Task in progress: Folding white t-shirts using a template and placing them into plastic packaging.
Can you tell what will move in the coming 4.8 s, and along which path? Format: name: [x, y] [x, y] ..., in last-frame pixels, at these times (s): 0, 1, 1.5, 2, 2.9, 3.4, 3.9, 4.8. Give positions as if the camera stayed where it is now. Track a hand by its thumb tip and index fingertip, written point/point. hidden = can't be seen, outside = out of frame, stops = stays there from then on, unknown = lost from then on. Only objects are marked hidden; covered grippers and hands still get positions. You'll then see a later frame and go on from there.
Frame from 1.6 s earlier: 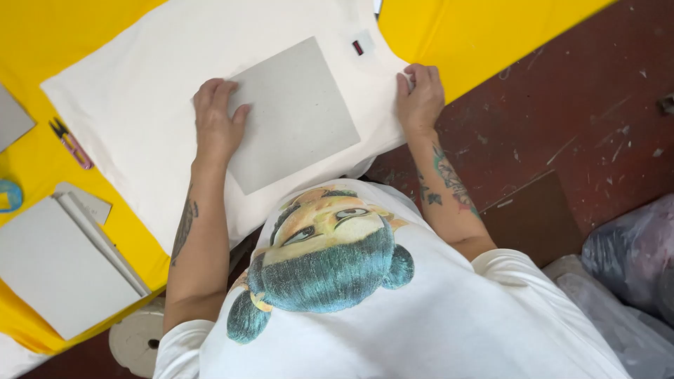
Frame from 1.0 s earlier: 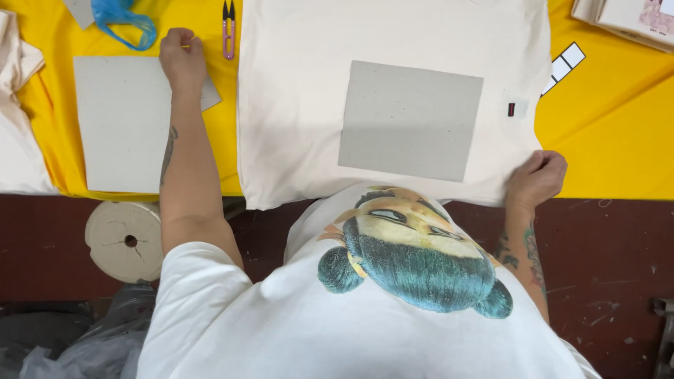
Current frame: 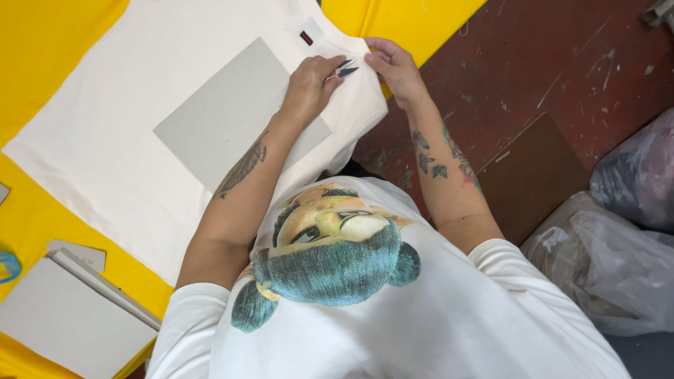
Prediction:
white t-shirt: [205, 121] [213, 114] [210, 110] [197, 112] [181, 125] [185, 114] [185, 114] [215, 144]
grey cardboard folding template: [240, 124] [240, 124] [240, 124] [240, 124] [275, 80] [276, 74] [276, 70] [295, 126]
pink thread snips: [342, 69] [352, 63] [352, 61] outside stops
left hand: [341, 78]/[344, 58] [350, 70]/[351, 53] [349, 66]/[352, 52] unknown
right hand: [364, 56]/[363, 44] [365, 67]/[369, 38] [363, 65]/[368, 33] [392, 34]/[394, 27] [366, 85]/[366, 82] [284, 85]/[284, 69] [268, 74]/[266, 41] [277, 70]/[276, 37]

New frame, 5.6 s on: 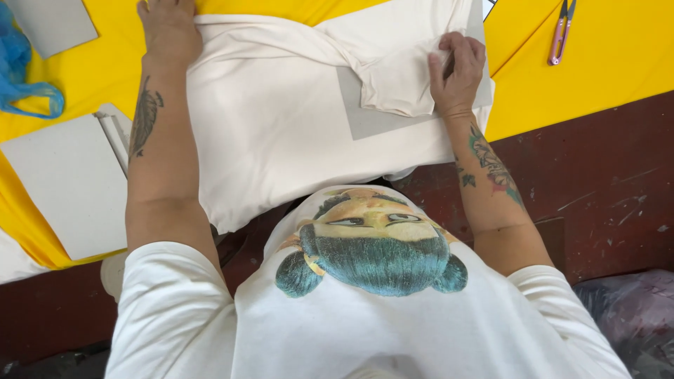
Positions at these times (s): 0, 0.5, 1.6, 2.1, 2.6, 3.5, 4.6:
white t-shirt: [321, 105] [317, 112] [307, 115] [330, 111] [330, 104] [328, 115] [321, 115]
left hand: [188, 30]/outside [155, 146]/[156, 129] [138, 93]/[135, 87] [178, 68]/[170, 63] outside [408, 116]/[415, 114] [387, 88]/[393, 78]
right hand: [434, 52]/[441, 42] [437, 43]/[455, 19] [431, 47]/[445, 31] [456, 37]/[466, 39] [440, 56]/[442, 40] [436, 67]/[447, 45] [460, 56]/[445, 66]

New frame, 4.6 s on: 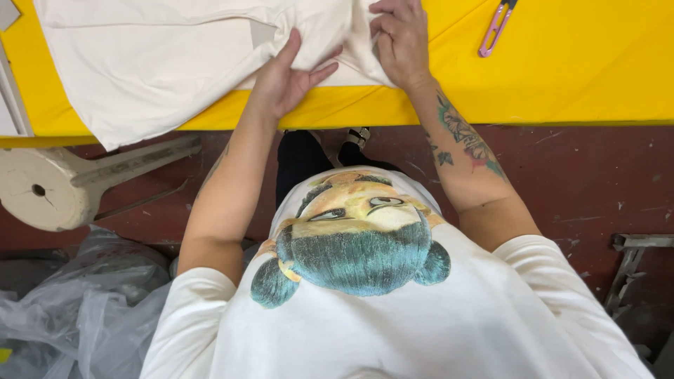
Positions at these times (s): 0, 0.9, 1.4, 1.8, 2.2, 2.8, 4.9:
white t-shirt: [221, 47] [229, 35] [202, 24] [194, 21] [209, 16] [206, 21] [215, 17]
left hand: [298, 37]/[320, 33] [92, 118]/[92, 104] [34, 41]/[50, 51] [4, 34]/[3, 14] [24, 1]/outside [276, 3]/outside outside
right hand: [389, 27]/[373, 35] [376, 24]/[382, 18] [371, 11]/[377, 13] [370, 8]/[376, 12] [375, 13]/[382, 16] [378, 14]/[383, 10] [370, 2]/[382, 1]

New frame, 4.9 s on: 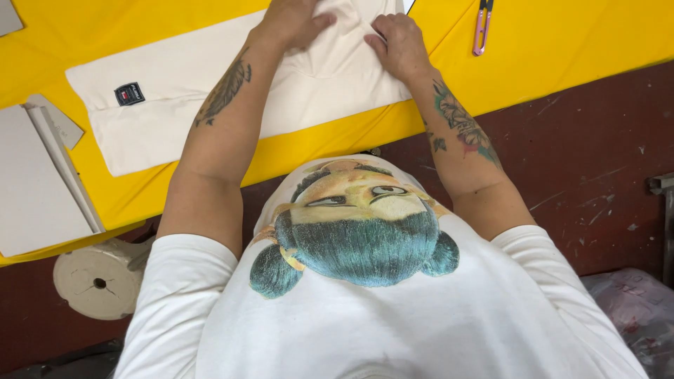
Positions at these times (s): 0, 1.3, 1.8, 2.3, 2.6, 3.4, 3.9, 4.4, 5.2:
white t-shirt: [242, 84] [240, 85] [240, 86] [238, 89] [243, 87] [251, 84] [267, 76] [266, 72] [335, 42]
left hand: [335, 17]/outside [274, 78]/[269, 59] [295, 118]/[296, 120] [265, 88]/[266, 68] [275, 68]/[275, 63] [200, 96]/[192, 107] [114, 106]/[109, 85] [121, 105]/[103, 94] outside
right hand: [367, 35]/[376, 32] [366, 21]/[380, 29] [367, 22]/[379, 30] [368, 23]/[383, 33] [372, 24]/[385, 33] [376, 25]/[388, 31] [387, 17]/[396, 21] [381, 17]/[391, 15] [388, 6]/outside

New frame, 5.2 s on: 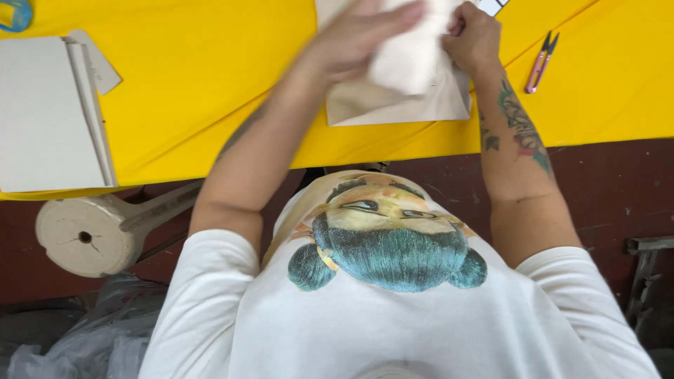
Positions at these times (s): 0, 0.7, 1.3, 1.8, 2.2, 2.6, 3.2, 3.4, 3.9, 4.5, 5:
white t-shirt: [398, 58] [420, 50] [423, 49] [421, 50] [422, 52] [422, 52] [419, 53] [421, 54] [424, 56] [459, 15] [345, 53]
left hand: [418, 14]/outside [391, 38]/[394, 22] [416, 78]/[421, 38] [418, 89]/[425, 41] [393, 96]/[399, 63] [358, 130]/[365, 112] [354, 115]/[360, 112] [353, 120]/[359, 120] [332, 77]/[318, 63] [431, 2]/outside [226, 82]/[221, 60]
right hand: [453, 35]/[454, 27] [494, 26]/[482, 19] [568, 42]/[502, 44] [523, 63]/[536, 59] [417, 62]/[435, 26] [439, 48]/[454, 21] [511, 56]/[520, 61] [512, 61]/[526, 54] [412, 72]/[437, 37] [546, 20]/[544, 4] [467, 71]/[471, 67]

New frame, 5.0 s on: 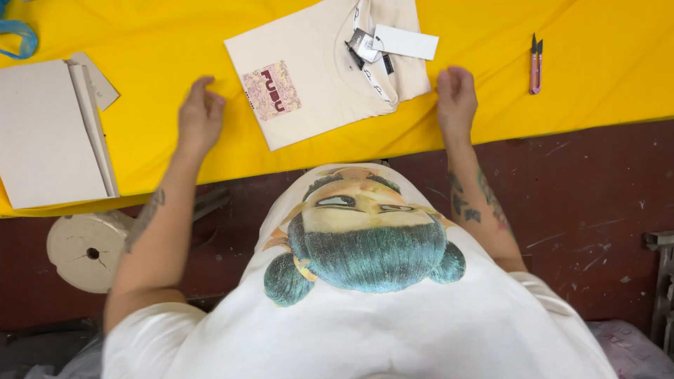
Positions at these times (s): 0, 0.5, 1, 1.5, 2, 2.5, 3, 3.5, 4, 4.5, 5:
white t-shirt: [329, 65] [315, 76] stops
pink thread snips: [535, 64] [535, 64] [535, 64] [535, 64] [535, 64] [533, 54] [386, 95] [348, 75] [365, 76] [368, 64] hidden
left hand: [218, 99]/[213, 79] [239, 103]/[239, 103] [354, 43]/[353, 24] [273, 43]/[282, 34] [342, 116]/[332, 116] [331, 84]/[329, 82] [374, 81]/[387, 78] [346, 85]/[350, 65] [348, 77]/[355, 77] [363, 75]/[364, 56] [350, 69]/[347, 67]
right hand: [444, 74]/[449, 69] [399, 86]/[408, 91] [382, 79]/[408, 63] [399, 72]/[406, 68] [469, 51]/[462, 49] [502, 57]/[532, 40] [384, 91]/[385, 87] [379, 70]/[382, 65] [380, 69]/[385, 73] [392, 60]/[394, 60] [368, 58]/[391, 43]

